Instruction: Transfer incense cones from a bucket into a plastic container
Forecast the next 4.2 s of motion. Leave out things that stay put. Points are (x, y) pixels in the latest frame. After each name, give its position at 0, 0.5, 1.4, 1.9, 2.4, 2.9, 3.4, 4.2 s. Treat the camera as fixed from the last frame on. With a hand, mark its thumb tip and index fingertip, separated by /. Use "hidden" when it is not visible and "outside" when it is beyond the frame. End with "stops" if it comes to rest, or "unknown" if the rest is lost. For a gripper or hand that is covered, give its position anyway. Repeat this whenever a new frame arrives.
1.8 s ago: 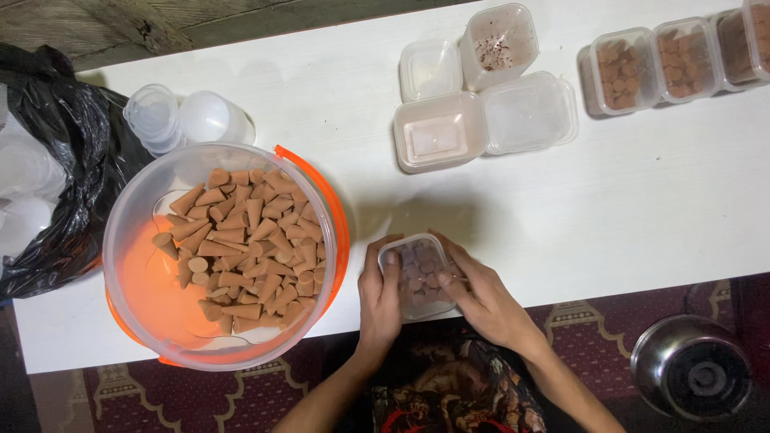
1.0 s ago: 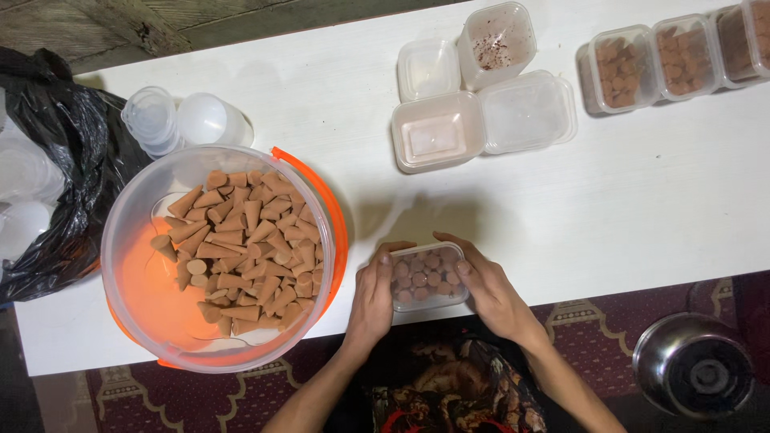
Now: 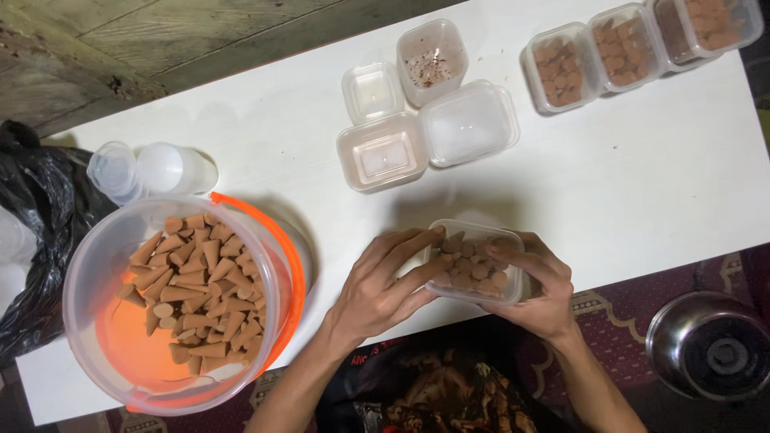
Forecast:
clear plastic container filled with incense cones: (473, 261) (571, 187) (644, 38) (637, 42) (644, 39) (651, 34) stops
left hand: (448, 283)/(450, 263) (539, 193)/(563, 160) (626, 21)/outside (620, 15)/outside outside outside (342, 148)/(322, 123) (338, 181)/(316, 138)
right hand: (469, 295)/(488, 253) (564, 210)/(604, 175) (619, 68)/(684, 48) (617, 63)/(675, 49) (608, 77)/(684, 52) (568, 98)/(645, 52) (409, 194)/(394, 112) (403, 193)/(380, 116)

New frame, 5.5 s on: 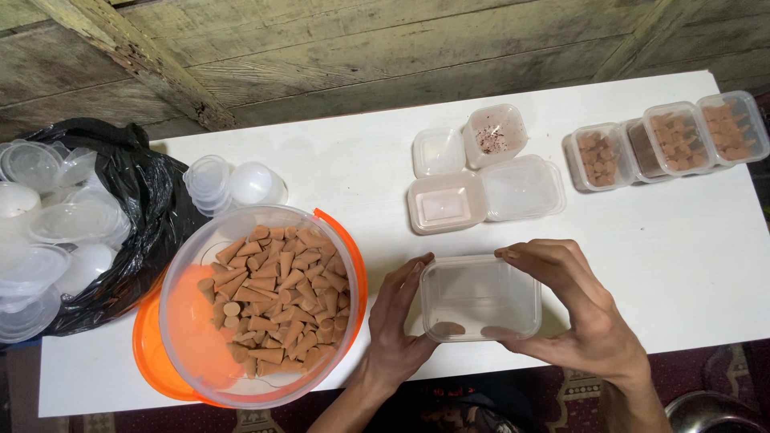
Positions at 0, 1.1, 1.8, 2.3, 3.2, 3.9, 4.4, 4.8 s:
clear rectangular plastic container: (479, 297) (458, 294) stops
left hand: (459, 326)/(421, 267) (435, 311)/(428, 273) (436, 369)/(424, 308) outside/(278, 390) (259, 291)/(266, 249) (205, 304)/(213, 293) (194, 294)/(184, 295) (198, 299)/(192, 296)
right hand: (488, 337)/(508, 257) (459, 323)/(475, 274) (465, 338)/(497, 254) (400, 284)/(402, 245) (266, 291)/(248, 268) (263, 293)/(276, 286) (271, 303)/(297, 287) (277, 298)/(299, 283)

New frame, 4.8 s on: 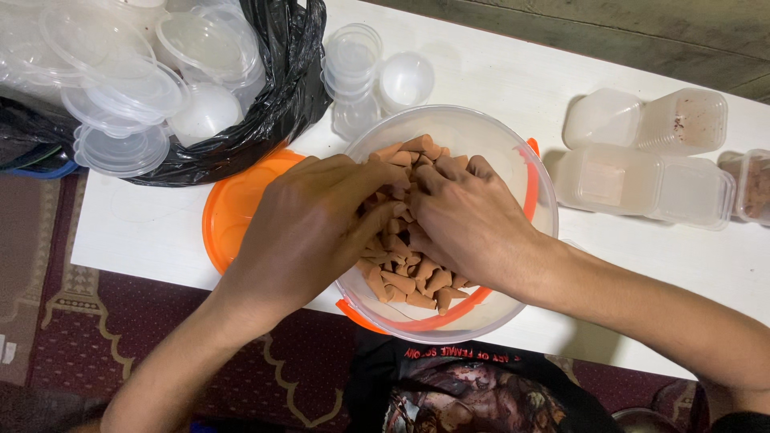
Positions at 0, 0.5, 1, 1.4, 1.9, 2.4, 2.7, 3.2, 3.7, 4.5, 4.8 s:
brown incense cone: hidden hidden (534, 227) (653, 264) (698, 284) (596, 270) (582, 259) (572, 253) stops
brown incense cone: hidden hidden (474, 232) (573, 279) (665, 321) hidden hidden hidden hidden hidden hidden
left hand: (388, 204)/(385, 198) (384, 217)/(390, 198) (469, 246)/(479, 226) (612, 329)/(619, 322) (655, 334)/(661, 322) (569, 255)/(565, 252) (565, 253)/(561, 250) (558, 254)/(570, 246) (556, 251)/(568, 237) (548, 254)/(555, 248) (543, 255)/(556, 251)
right hand: (409, 225)/(435, 217) (435, 221)/(440, 210) (566, 240)/(564, 227) (692, 278)/(688, 267) (730, 304)/(719, 289) (606, 280)/(599, 273) (595, 270)/(588, 264) (587, 266)/(581, 258) stops

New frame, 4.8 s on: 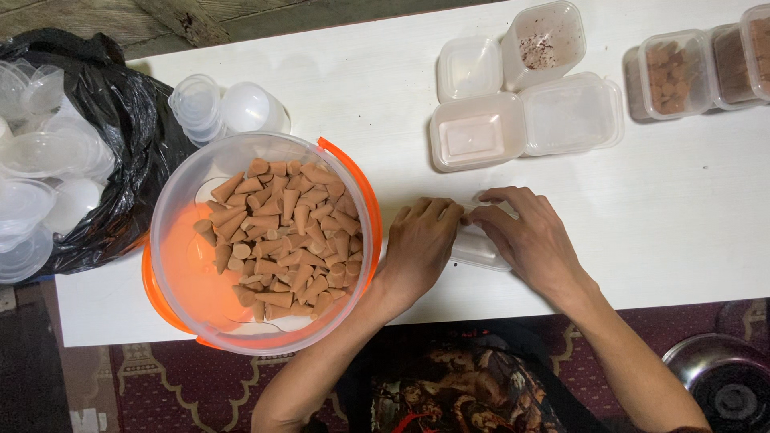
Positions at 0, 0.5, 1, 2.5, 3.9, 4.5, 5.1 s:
left hand: (449, 225)/(458, 218) (455, 223)/(458, 207) (465, 253)/(465, 187) (477, 275)/(461, 205) (460, 233)/(465, 211) (467, 260)/(456, 212) (151, 360)/(154, 364)
right hand: (485, 221)/(477, 218) (480, 219)/(472, 213) (472, 224)/(478, 218) (455, 228)/(456, 226) (474, 235)/(485, 231) (475, 241)/(489, 236) (382, 251)/(380, 228)

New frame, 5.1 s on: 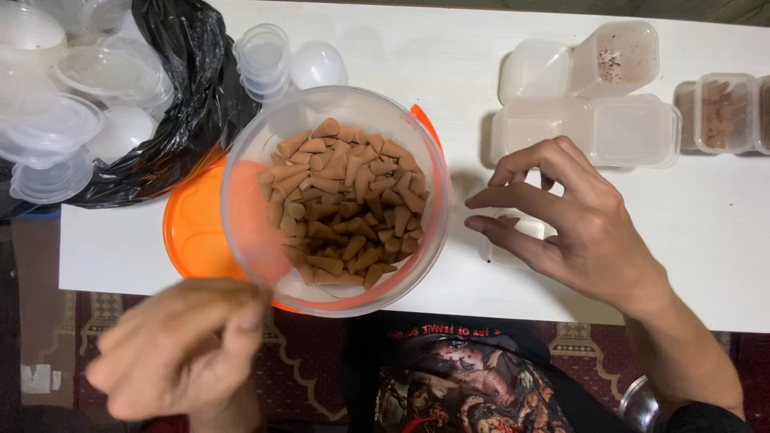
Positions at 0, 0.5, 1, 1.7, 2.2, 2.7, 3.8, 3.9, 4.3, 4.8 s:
brown incense cone: hidden hidden hidden (395, 175) (424, 195) (470, 228) (577, 246) (570, 244) (548, 226) (548, 221)
brown incense cone: hidden hidden hidden hidden hidden (388, 235) (564, 254) (554, 249) hidden hidden
left hand: (250, 295)/(247, 300) (291, 166)/(299, 136) (313, 175)/(322, 159) (341, 227)/(359, 218) (346, 225)/(359, 224) (383, 270)/(374, 261) (572, 263)/(567, 255) (558, 246)/(552, 242) (538, 227)/(537, 224) (533, 227)/(534, 221)
right hand: (474, 225)/(479, 201) (380, 208)/(385, 218) (385, 206)/(376, 208) (467, 188)/(395, 161) (423, 212)/(426, 183) (494, 238)/(476, 216) (600, 254)/(579, 239) (585, 252)/(566, 243) (560, 233)/(555, 231) (555, 229)/(550, 228)

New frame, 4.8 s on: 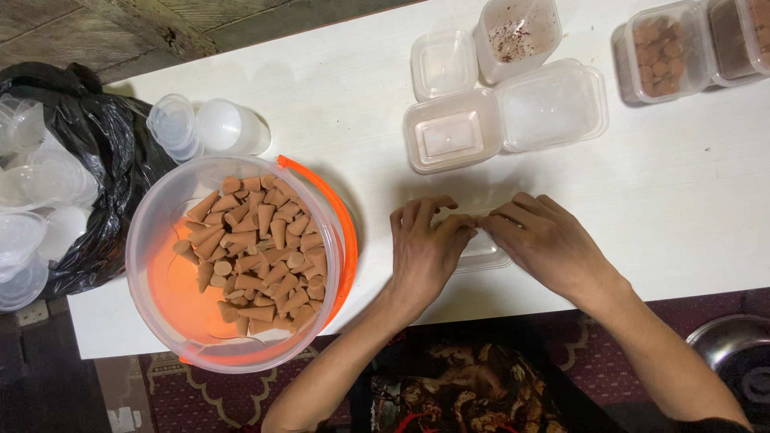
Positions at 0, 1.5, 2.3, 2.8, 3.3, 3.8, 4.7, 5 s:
left hand: (471, 227)/(469, 222) (467, 224)/(466, 208) (462, 223)/(466, 219) (464, 224)/(466, 218) (466, 221)/(473, 215) (460, 219)/(467, 215) (478, 256)/(473, 224) outside/(432, 379)
right hand: (487, 228)/(484, 227) (485, 219)/(484, 213) (482, 220)/(486, 215) (481, 222)/(485, 215) (483, 222)/(482, 214) (482, 219)/(487, 212) (492, 223)/(499, 214) (500, 224)/(502, 189)

